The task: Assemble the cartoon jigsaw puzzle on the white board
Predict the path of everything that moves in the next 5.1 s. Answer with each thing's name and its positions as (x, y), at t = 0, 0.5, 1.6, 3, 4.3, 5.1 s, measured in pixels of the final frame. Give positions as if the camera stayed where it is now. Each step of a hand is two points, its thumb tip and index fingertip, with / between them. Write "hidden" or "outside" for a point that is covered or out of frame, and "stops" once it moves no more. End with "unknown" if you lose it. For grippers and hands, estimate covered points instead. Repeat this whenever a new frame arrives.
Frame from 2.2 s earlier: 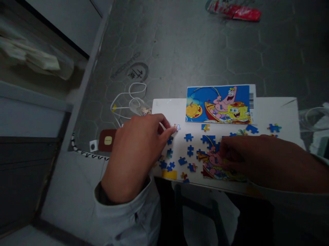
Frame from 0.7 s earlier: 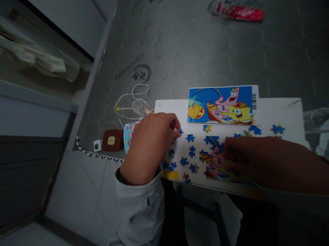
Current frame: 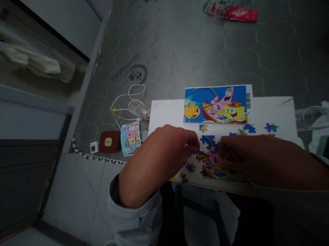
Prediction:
left hand: (186, 145)/(197, 148) (188, 147)/(198, 151) (196, 156)/(196, 160) (198, 156)/(194, 155) (182, 142)/(179, 144) (182, 142)/(178, 144)

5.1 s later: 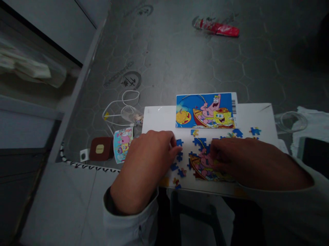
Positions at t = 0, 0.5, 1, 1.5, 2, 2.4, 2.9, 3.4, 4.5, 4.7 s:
left hand: (174, 147)/(171, 149) (173, 147)/(171, 149) (175, 141)/(173, 139) (175, 141)/(173, 140) (171, 143)/(173, 139) (171, 143)/(174, 138) (172, 145)/(174, 143) (188, 146)/(193, 147) (182, 143)/(188, 146) (184, 144)/(188, 145)
right hand: (216, 160)/(220, 161) (214, 162)/(220, 162) (214, 161)/(220, 162) (219, 158)/(229, 159) (239, 147)/(253, 146) (238, 148)/(253, 147) (235, 146)/(250, 148) (228, 148)/(241, 149) (218, 153)/(233, 150) (218, 152)/(232, 151)

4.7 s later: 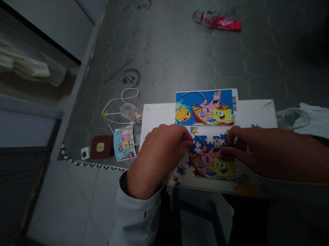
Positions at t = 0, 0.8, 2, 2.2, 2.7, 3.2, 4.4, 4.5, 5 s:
left hand: (183, 141)/(188, 143) (185, 143)/(186, 145) (185, 138)/(188, 142) (188, 138)/(190, 138) (190, 142)/(194, 143) (191, 144)/(193, 146) (173, 139)/(172, 144) (173, 136)/(172, 140) (188, 132)/(190, 128)
right hand: (218, 150)/(232, 148) (219, 149)/(234, 150) (209, 150)/(219, 152) (209, 151)/(217, 151) (210, 151)/(216, 152) (211, 151)/(215, 150) (209, 150)/(216, 150) stops

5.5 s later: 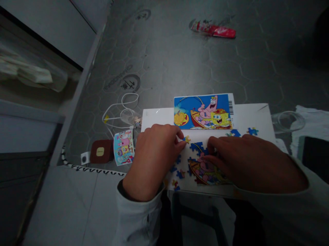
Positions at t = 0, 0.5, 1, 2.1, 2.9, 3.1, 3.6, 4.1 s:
yellow and light blue puzzle piece: (187, 139) (179, 139) hidden hidden hidden hidden hidden hidden
left hand: (179, 141)/(179, 139) (172, 141)/(172, 140) (191, 152)/(181, 153) (184, 159)/(179, 159) (181, 141)/(177, 143) stops
right hand: (207, 153)/(217, 156) (207, 153)/(215, 156) (236, 141)/(252, 138) (236, 147)/(245, 146) (239, 146)/(245, 145) (239, 148)/(244, 144) (236, 146)/(243, 144) (229, 146)/(226, 133)

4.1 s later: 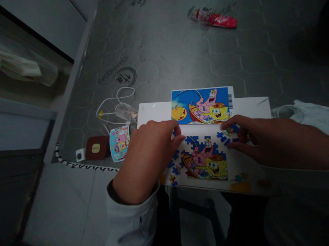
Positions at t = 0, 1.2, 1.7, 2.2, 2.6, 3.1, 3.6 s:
solid blue puzzle piece: hidden (261, 149) (261, 149) (261, 149) (261, 147) (255, 140) (254, 143)
right hand: (227, 141)/(225, 128) (249, 133)/(250, 127) (240, 134)/(237, 131) (257, 132)/(258, 125) (256, 148)/(261, 138) (257, 143)/(256, 136) (251, 145)/(263, 145)

